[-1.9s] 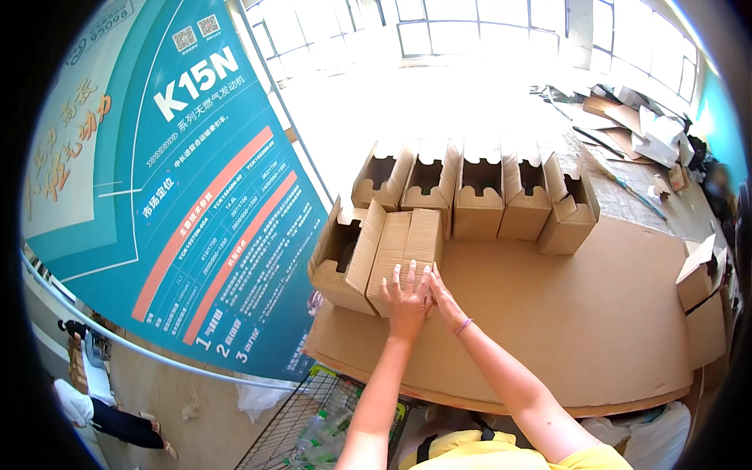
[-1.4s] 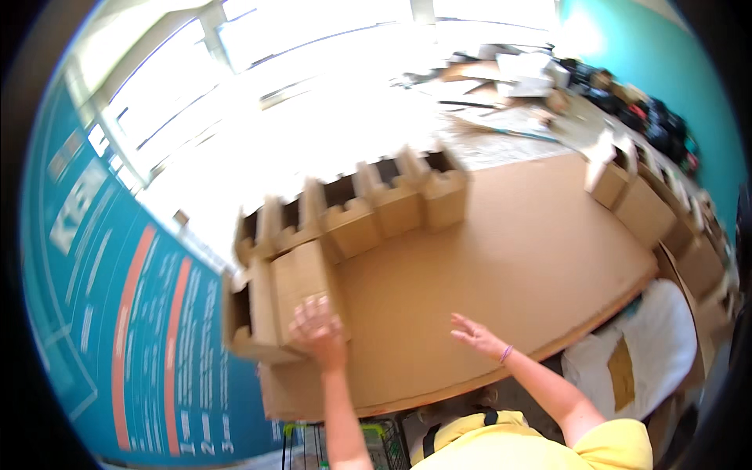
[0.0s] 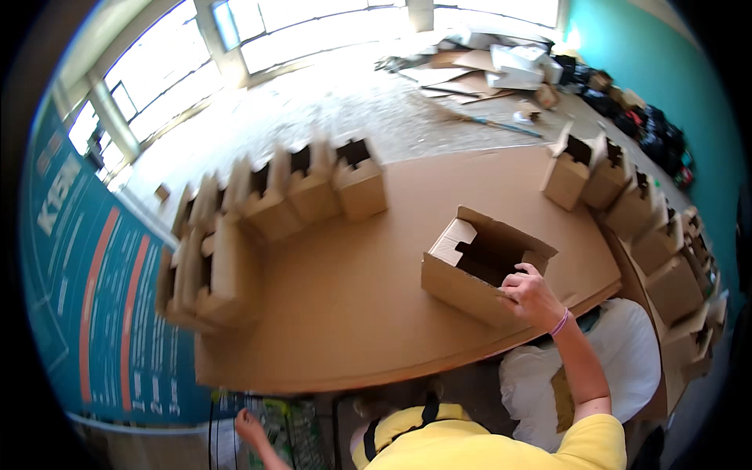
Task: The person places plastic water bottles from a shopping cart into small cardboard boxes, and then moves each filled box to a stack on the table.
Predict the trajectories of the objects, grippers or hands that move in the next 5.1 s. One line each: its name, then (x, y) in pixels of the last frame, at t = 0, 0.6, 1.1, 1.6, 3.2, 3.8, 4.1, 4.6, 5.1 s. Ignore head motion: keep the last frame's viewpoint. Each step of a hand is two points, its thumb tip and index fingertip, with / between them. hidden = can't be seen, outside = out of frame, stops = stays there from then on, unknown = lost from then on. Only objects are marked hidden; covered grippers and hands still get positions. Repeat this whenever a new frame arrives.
small cardboard box: (484, 268) (288, 353) (319, 351) (293, 354) (297, 337) (327, 334) (343, 330) (334, 332) (295, 338)
clear water bottle with green cap: hidden hidden hidden (299, 454) (363, 330) (344, 336) (333, 339) (312, 344) (312, 344)
clear water bottle with green cap: hidden hidden hidden hidden hidden (275, 437) (275, 437) (289, 437) (206, 409)
left hand: (246, 414)/(245, 409) (295, 447)/(291, 443) (306, 459)/(299, 451) (300, 458)/(290, 454) (346, 329)/(348, 318) (275, 451)/(270, 451) (290, 452)/(277, 451) (311, 450)/(294, 452) (214, 414)/(205, 398)
right hand: (501, 300)/(502, 294) (356, 385)/(340, 372) (375, 393)/(370, 382) (374, 387)/(365, 374) (386, 365)/(386, 362) (394, 356)/(389, 350) (400, 360)/(395, 354) (395, 366)/(390, 360) (376, 371)/(377, 364)

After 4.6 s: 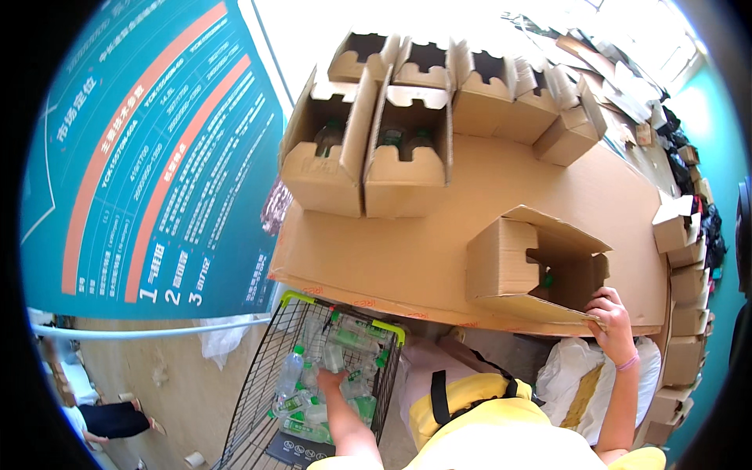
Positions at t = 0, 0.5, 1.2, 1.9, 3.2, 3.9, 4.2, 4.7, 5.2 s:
small cardboard box: (537, 270) (552, 271) (582, 280) (559, 274) (511, 245) (479, 160) (479, 144) (484, 152) (473, 156)
clear water bottle with green cap: (333, 356) (333, 344) (529, 289) (547, 295) hidden hidden hidden hidden hidden
left hand: (348, 375)/(323, 371) (334, 350)/(304, 314) (499, 306)/(513, 279) (538, 294)/(535, 285) (515, 325)/(521, 280) (503, 221)/(498, 190) (501, 198)/(493, 168) (482, 192)/(477, 165) (453, 202)/(447, 165)
right hand: (587, 323)/(588, 317) (573, 323)/(577, 317) (572, 323)/(575, 321) (569, 323)/(583, 298) (550, 211)/(542, 197) (517, 190)/(494, 178) (518, 232)/(492, 219) (594, 284)/(602, 275) (659, 242)/(670, 236)

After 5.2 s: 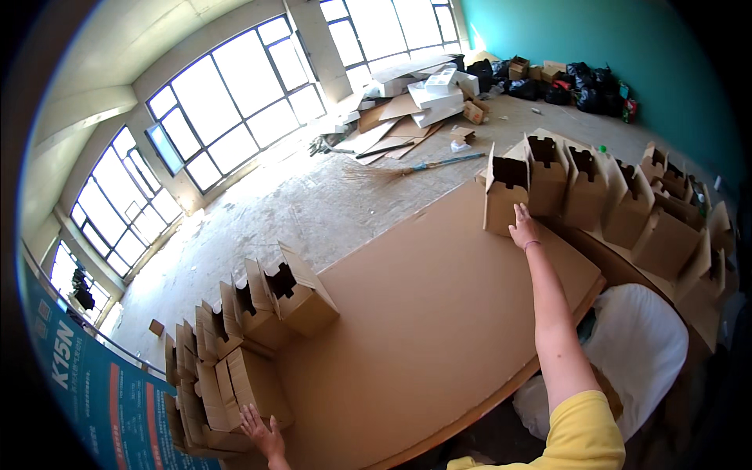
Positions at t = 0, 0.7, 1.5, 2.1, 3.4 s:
small cardboard box: (506, 194) (484, 217) (341, 455) (321, 457) (323, 453)
left hand: (272, 420)/(249, 405) (274, 425)/(249, 407) outside/(267, 463) outside outside
right hand: (509, 228)/(515, 204) (497, 254)/(500, 246) (408, 425)/(392, 422) (384, 467)/(368, 460) outside/(387, 466)

